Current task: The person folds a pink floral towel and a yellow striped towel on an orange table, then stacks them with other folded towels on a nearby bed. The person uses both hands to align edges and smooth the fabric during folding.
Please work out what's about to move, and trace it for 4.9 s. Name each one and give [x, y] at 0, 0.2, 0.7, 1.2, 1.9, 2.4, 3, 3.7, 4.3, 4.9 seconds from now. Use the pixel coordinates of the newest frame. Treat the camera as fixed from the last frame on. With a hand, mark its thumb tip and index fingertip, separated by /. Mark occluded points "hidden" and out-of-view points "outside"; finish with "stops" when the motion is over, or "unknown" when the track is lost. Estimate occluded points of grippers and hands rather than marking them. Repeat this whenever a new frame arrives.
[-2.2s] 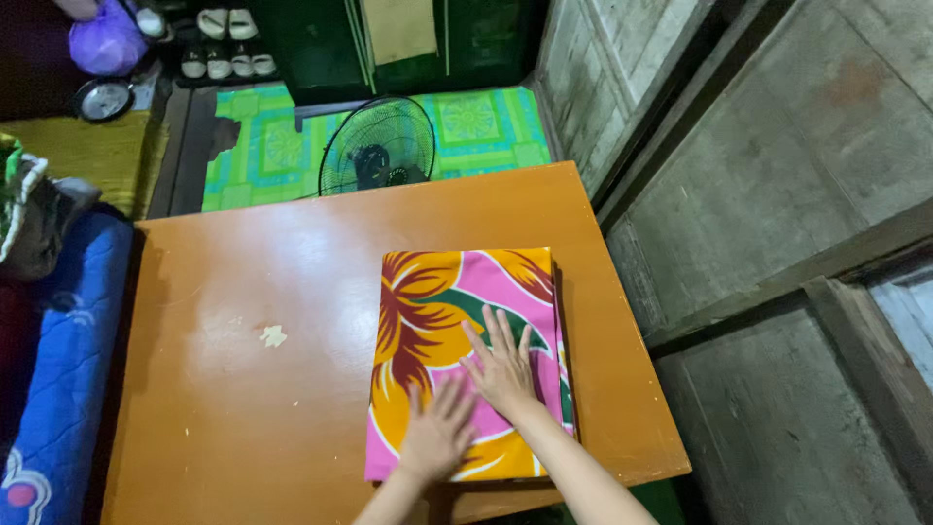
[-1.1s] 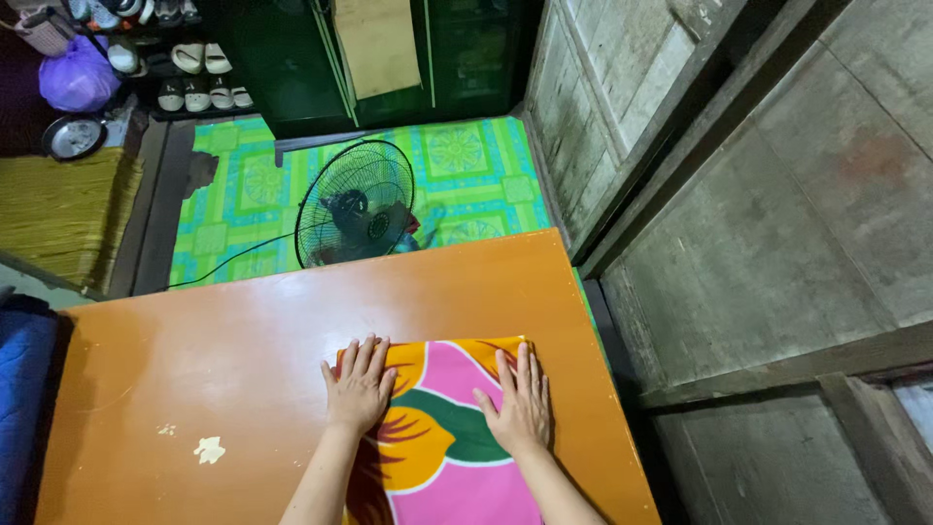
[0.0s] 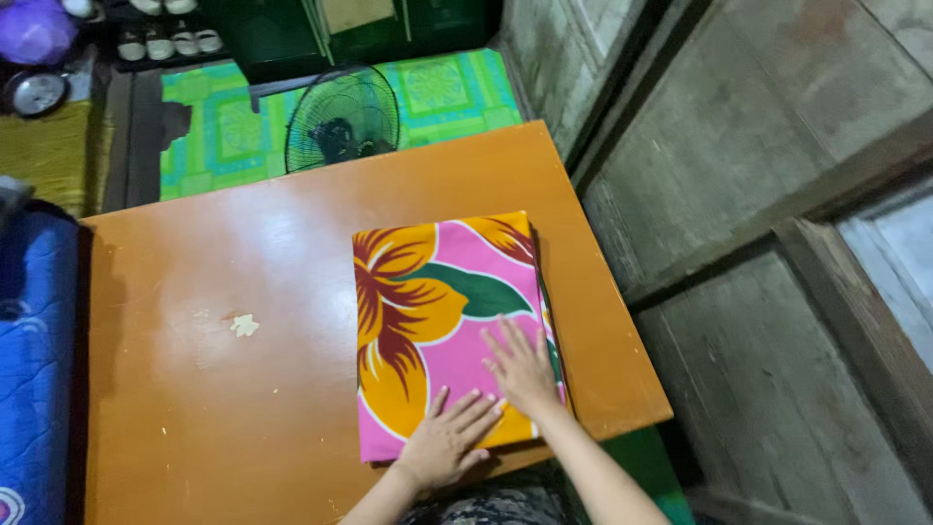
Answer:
pink floral towel: [452, 332] [457, 334] [467, 331] [457, 331] [466, 336] [472, 334] [478, 335] [469, 336] [474, 333] [408, 348]
left hand: [491, 453]/[500, 405] [443, 459]/[448, 407] [355, 385]/[384, 349] [370, 387]/[385, 347] [379, 364]/[381, 386] [409, 395]/[392, 382] [417, 388]/[390, 387] [393, 372]/[390, 374] [405, 378]/[381, 367] [284, 448]/[315, 422]
right hand: [484, 364]/[481, 329] [528, 363]/[530, 330] [575, 352]/[550, 320] [547, 355]/[523, 324] [551, 318]/[543, 321] [554, 312]/[544, 317] [556, 314]/[560, 312] [533, 300]/[546, 304] [553, 295]/[557, 303] [487, 428]/[462, 417]

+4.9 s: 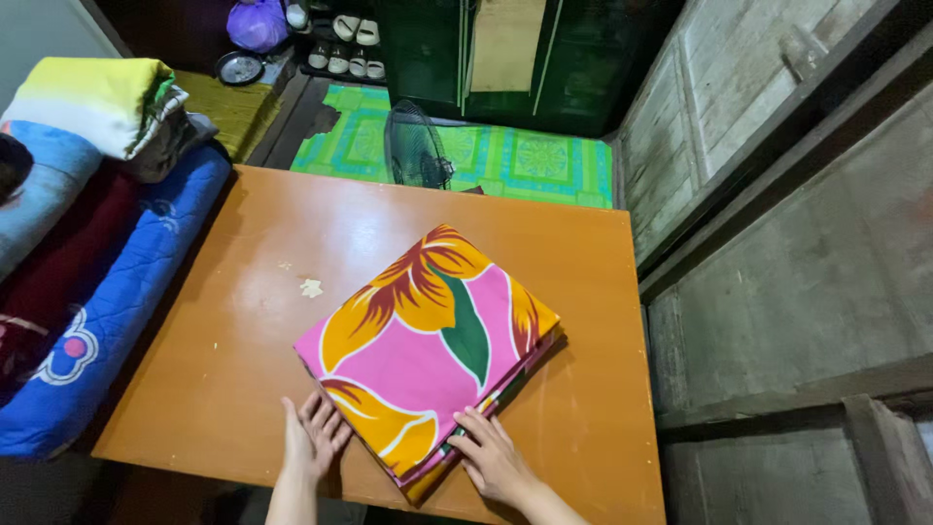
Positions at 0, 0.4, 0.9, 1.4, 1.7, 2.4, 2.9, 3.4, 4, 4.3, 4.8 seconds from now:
pink floral towel: [430, 354] [429, 347] [415, 333] [419, 326] [417, 334] [414, 340] [416, 347] [414, 358] [410, 293] [417, 303] [414, 309]
left hand: [290, 393]/[322, 386] [392, 421]/[367, 396] [341, 380]/[314, 351] [369, 421]/[383, 374] [345, 406]/[368, 375] [303, 249]/[325, 225] [337, 402]/[360, 392] [323, 394]/[339, 396] [307, 163]/[316, 151] [330, 213]/[339, 200] [367, 307]/[357, 283]
right hand: [469, 460]/[452, 436] [507, 351]/[522, 320] [487, 394]/[504, 371] [518, 369]/[538, 357] [520, 390]/[537, 384] [540, 265]/[548, 259] [530, 381]/[538, 356] [541, 375]/[531, 362] [489, 178]/[485, 156] [477, 215]/[474, 195] [483, 277]/[507, 253]

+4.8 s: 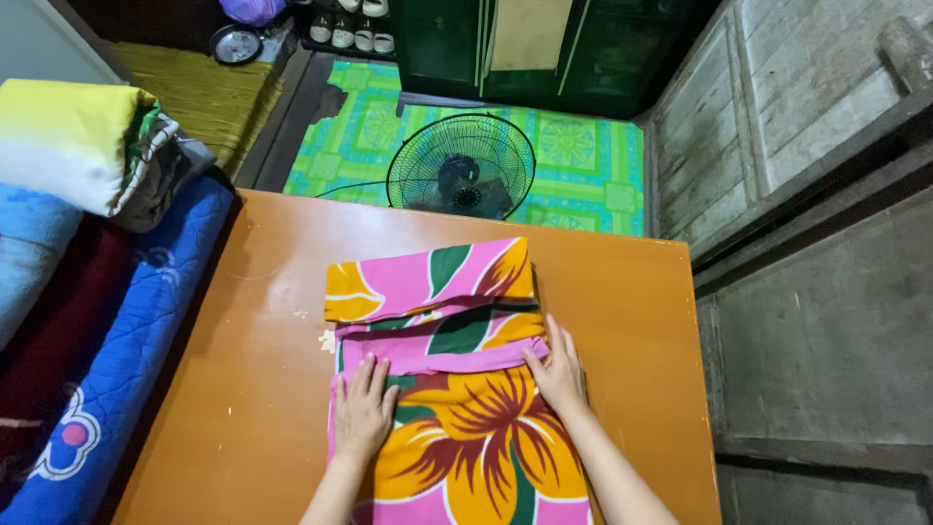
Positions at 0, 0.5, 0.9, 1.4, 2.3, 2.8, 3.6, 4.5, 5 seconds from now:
pink floral towel: [449, 391] [453, 417] [458, 448] [465, 461] [455, 414] [458, 432] [454, 429] [462, 423] [439, 326]
left hand: [395, 390]/[383, 361] [371, 419]/[358, 388] [370, 469]/[358, 423] [403, 432]/[397, 410] [386, 444]/[374, 428] [377, 471]/[378, 452] [371, 480]/[373, 458] [350, 484]/[346, 445] [355, 298]/[350, 288]
right hand: [526, 351]/[551, 319] [549, 412]/[567, 393] [563, 466]/[578, 449] [559, 446]/[565, 432] [546, 405]/[559, 378] [560, 449]/[562, 441] [541, 399]/[560, 413] [629, 400]/[636, 381] [501, 242]/[508, 243]

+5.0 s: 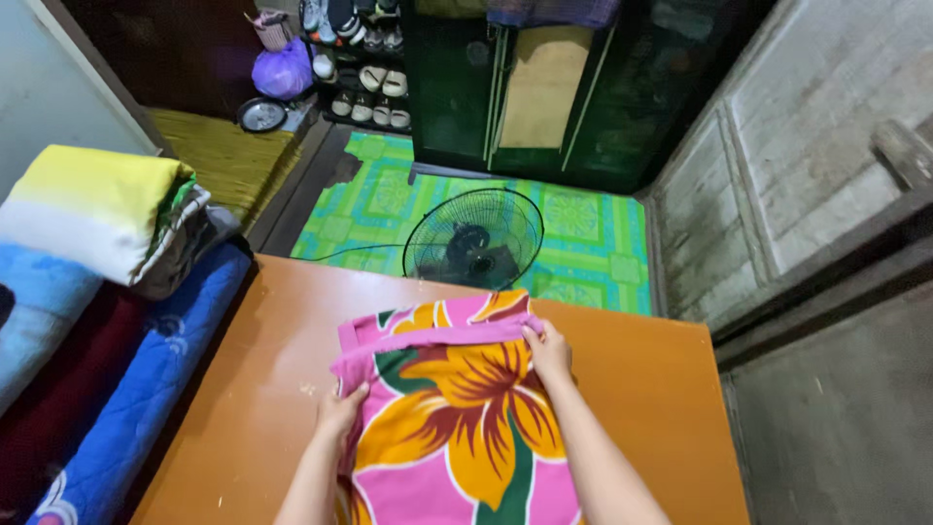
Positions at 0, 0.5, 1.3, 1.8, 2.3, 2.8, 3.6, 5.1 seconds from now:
pink floral towel: [455, 416] [447, 393] [452, 482] [456, 489] [453, 479] [455, 509] outside outside
left hand: [368, 381]/[362, 369] [359, 367]/[356, 361] [358, 461]/[357, 446] [351, 438]/[350, 422] [361, 436]/[352, 416] [343, 448]/[339, 438] outside outside
right hand: [522, 327]/[530, 327] [518, 315]/[521, 309] [548, 419]/[554, 415] [585, 408]/[584, 400] [552, 399]/[557, 401] [556, 411]/[561, 406] outside outside

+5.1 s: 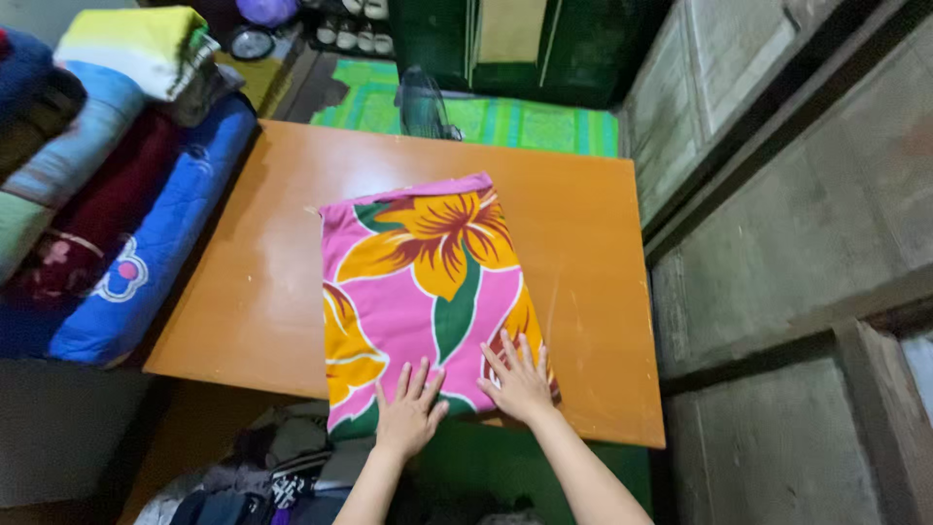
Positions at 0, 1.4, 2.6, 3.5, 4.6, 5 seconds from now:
pink floral towel: [430, 303] [426, 249] [427, 243] [425, 239] [429, 244] [420, 247]
left hand: [446, 401]/[440, 366] [379, 220]/[365, 198] [348, 221]/[357, 212] [369, 220]/[378, 200] [332, 182]/[322, 172] [391, 263]/[383, 233]
right hand: [477, 381]/[483, 342] [458, 251]/[474, 224] [463, 253]/[477, 228] [465, 254]/[479, 229] [464, 252]/[478, 228] [458, 250]/[473, 223]

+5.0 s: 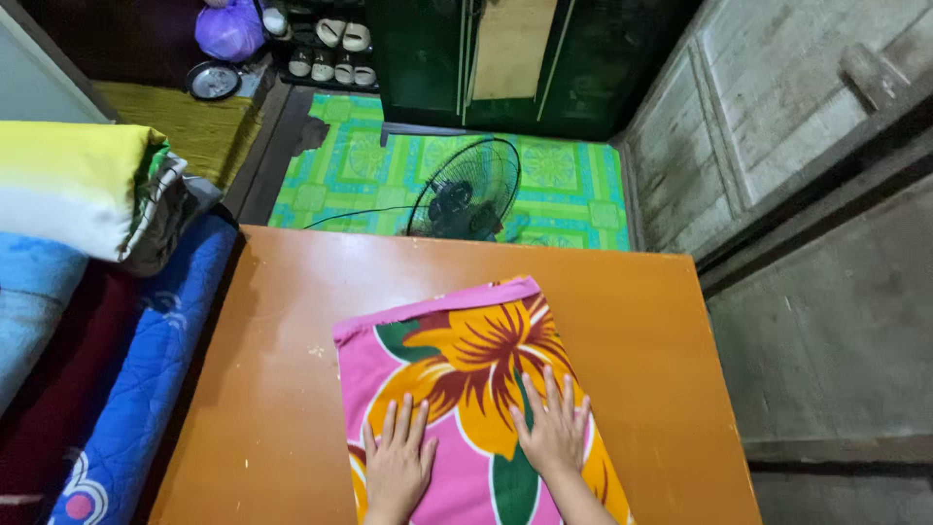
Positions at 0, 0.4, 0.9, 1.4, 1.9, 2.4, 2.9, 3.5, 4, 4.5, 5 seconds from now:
pink floral towel: [466, 408] [474, 453] [482, 442] [490, 451] [490, 459] [491, 458] [502, 483] [503, 486] [484, 459] [476, 429] [473, 415]
left hand: [436, 441]/[423, 403] [408, 469]/[381, 432] outside outside outside outside outside outside [386, 504]/[397, 474] [382, 472]/[377, 464] [374, 457]/[362, 457]
right hand: [514, 411]/[528, 373] [545, 411]/[556, 378] [618, 518]/[618, 514] [630, 523]/[631, 523] outside/[640, 524] outside/[645, 514] [669, 517]/[664, 482] [619, 502]/[593, 450] [598, 473]/[587, 440] [583, 467]/[604, 476] [585, 427]/[597, 436]

